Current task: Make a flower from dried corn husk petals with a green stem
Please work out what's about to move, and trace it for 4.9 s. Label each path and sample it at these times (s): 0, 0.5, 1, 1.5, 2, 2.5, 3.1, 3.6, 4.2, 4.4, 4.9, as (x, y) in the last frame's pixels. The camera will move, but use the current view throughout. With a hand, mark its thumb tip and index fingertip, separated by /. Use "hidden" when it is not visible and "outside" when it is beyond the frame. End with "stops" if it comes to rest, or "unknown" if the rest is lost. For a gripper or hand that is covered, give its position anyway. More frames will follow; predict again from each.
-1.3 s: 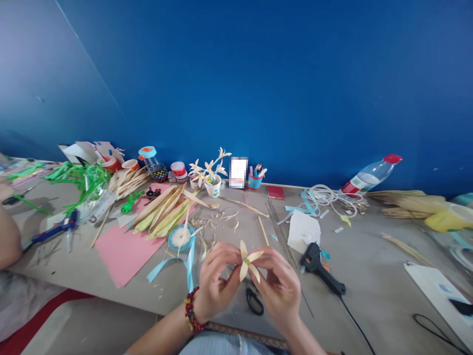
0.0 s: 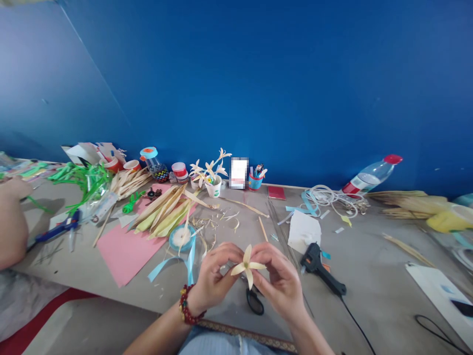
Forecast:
corn husk flower: (247, 265) (246, 266) (247, 255) (243, 252) (236, 246) (239, 246) (236, 243) (226, 238) (223, 243) (225, 242) (232, 257)
left hand: (243, 267)/(245, 269) (244, 268)/(245, 273) (242, 260)/(242, 268) (241, 258)/(242, 263) (239, 256)/(238, 261) (240, 256)/(241, 256) (241, 255)/(238, 255) (230, 249)/(228, 252) (227, 253)/(227, 256) (229, 253)/(229, 256) (238, 269)/(240, 273)
right hand: (250, 267)/(253, 271) (250, 268)/(253, 271) (248, 259)/(249, 260) (250, 262)/(250, 260) (244, 267)/(241, 277) (244, 264)/(243, 274) (244, 262)/(241, 272) (258, 273)/(254, 271) (264, 283)/(248, 278) (255, 291)/(237, 287) (245, 304)/(239, 309)

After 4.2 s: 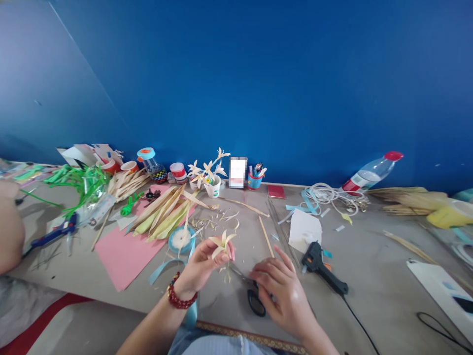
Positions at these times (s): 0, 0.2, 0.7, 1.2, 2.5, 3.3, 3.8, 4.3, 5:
corn husk flower: (223, 246) (225, 244) (232, 259) (228, 244) (228, 243) (237, 248) stops
black hot glue gun: (319, 264) (319, 264) (319, 264) (319, 264) (376, 253) (277, 283) (279, 287) (278, 285) (276, 284)
left hand: (228, 256)/(228, 259) (229, 256)/(229, 258) (239, 272)/(241, 275) (228, 253)/(229, 256) (232, 253)/(230, 259) (241, 260)/(240, 260) stops
right hand: (266, 284)/(250, 280) (256, 293)/(239, 289) (247, 307)/(241, 312) (336, 264)/(333, 252) (371, 263)/(359, 257) (267, 291)/(266, 287) (267, 295)/(266, 289) unknown

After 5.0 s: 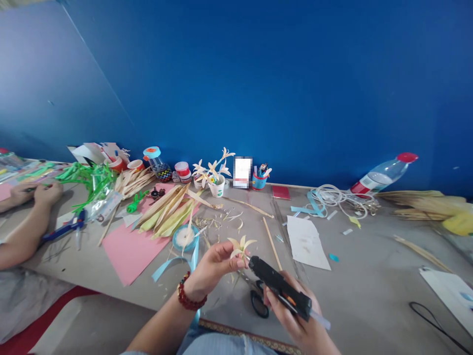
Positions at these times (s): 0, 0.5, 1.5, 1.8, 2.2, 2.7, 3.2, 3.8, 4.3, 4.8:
corn husk flower: (242, 248) (241, 247) (241, 245) (239, 244) (219, 238) (219, 238) (223, 241) (228, 238) (240, 251) (243, 252)
black hot glue gun: (281, 286) (278, 283) (279, 284) (293, 285) (326, 267) (319, 267) (323, 271) stops
single corn husk petal: hidden hidden hidden (241, 225) (241, 225) (241, 225) (240, 227) (247, 243) (251, 271) (262, 276)
left hand: (245, 262)/(246, 259) (244, 261)/(247, 257) (244, 259)/(244, 260) (243, 258)/(241, 262) (223, 248)/(222, 253) (223, 248)/(221, 253) (227, 251)/(225, 256) (233, 250)/(232, 253) (243, 267)/(245, 269) (245, 271)/(246, 274)
right hand: (269, 293)/(268, 287) (268, 290)/(269, 288) (269, 290)/(270, 286) (285, 287)/(283, 285) (324, 273)/(328, 266) (326, 262)/(325, 257) (244, 221)/(247, 224) (257, 239)/(258, 243) (265, 264)/(261, 268) (258, 271)/(259, 269)

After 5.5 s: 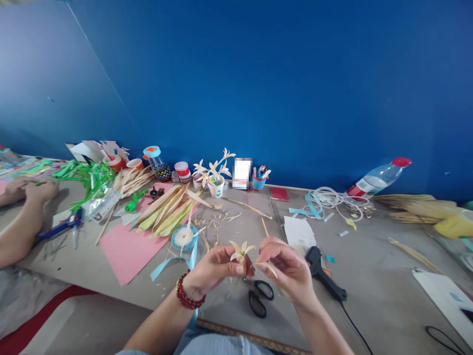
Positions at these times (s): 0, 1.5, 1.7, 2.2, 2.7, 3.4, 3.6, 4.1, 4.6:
corn husk flower: (242, 253) (246, 257) (247, 257) (247, 258) (250, 261) (254, 262) (253, 262) (246, 249) (245, 248)
left hand: (244, 270)/(242, 270) (247, 275)/(249, 276) (248, 274)/(250, 276) (248, 275)/(250, 276) (251, 275)/(249, 274) (248, 263)/(252, 264) (249, 263)/(253, 263) (247, 256)/(244, 258) (246, 256)/(246, 255)
right hand: (259, 262)/(260, 266) (256, 260)/(254, 263) (255, 260)/(254, 263) (257, 261)/(254, 264) (255, 269)/(258, 274) (261, 267)/(260, 274) (260, 267)/(259, 272) (254, 258)/(252, 262) (253, 255)/(252, 261)

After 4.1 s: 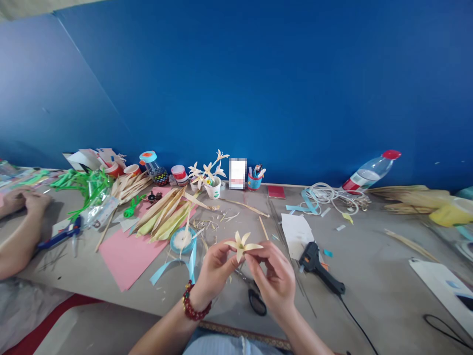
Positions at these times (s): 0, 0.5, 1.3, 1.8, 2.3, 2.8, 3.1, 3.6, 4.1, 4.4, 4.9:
corn husk flower: (242, 248) (241, 247) (242, 251) (241, 247) (241, 246) (236, 241) (232, 238) (234, 239) (196, 230) (233, 245) (231, 239)
left hand: (243, 254)/(241, 257) (242, 254)/(243, 253) (241, 255)/(243, 255) (243, 254)/(243, 255) (244, 254)/(241, 257) (240, 251)/(236, 254) (235, 247)/(232, 249) (238, 249)/(235, 254) (200, 237)/(201, 240) (236, 252)/(239, 254) (234, 249)/(232, 253)
right hand: (250, 255)/(248, 260) (249, 253)/(247, 259) (251, 257)/(249, 264) (251, 254)/(249, 259) (251, 253)/(247, 257) (267, 250)/(260, 261) (287, 243)/(283, 246) (259, 253)/(252, 260) (306, 252)/(312, 274) (273, 264)/(269, 276) (243, 259)/(239, 260)

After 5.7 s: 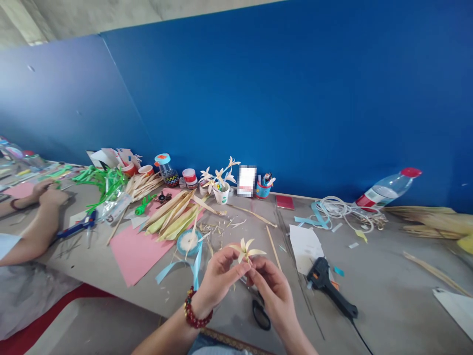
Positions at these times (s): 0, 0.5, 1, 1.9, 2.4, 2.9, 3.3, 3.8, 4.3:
corn husk flower: (245, 252) (243, 254) (244, 252) (244, 248) (245, 246) (250, 235) (256, 236) (252, 233) (240, 203)
left hand: (248, 263)/(247, 268) (245, 261)/(243, 268) (245, 262)/(245, 266) (247, 258)/(244, 261) (246, 255)/(244, 256) (251, 244)/(250, 249) (256, 245)/(253, 250) (254, 240)/(253, 244) (244, 214)/(243, 219)
right hand: (251, 269)/(249, 276) (247, 270)/(244, 269) (248, 268)/(246, 274) (247, 265)/(245, 269) (247, 264)/(245, 269) (249, 260)/(245, 261) (253, 257)/(249, 260) (256, 256)/(249, 256) (246, 224)/(245, 229)

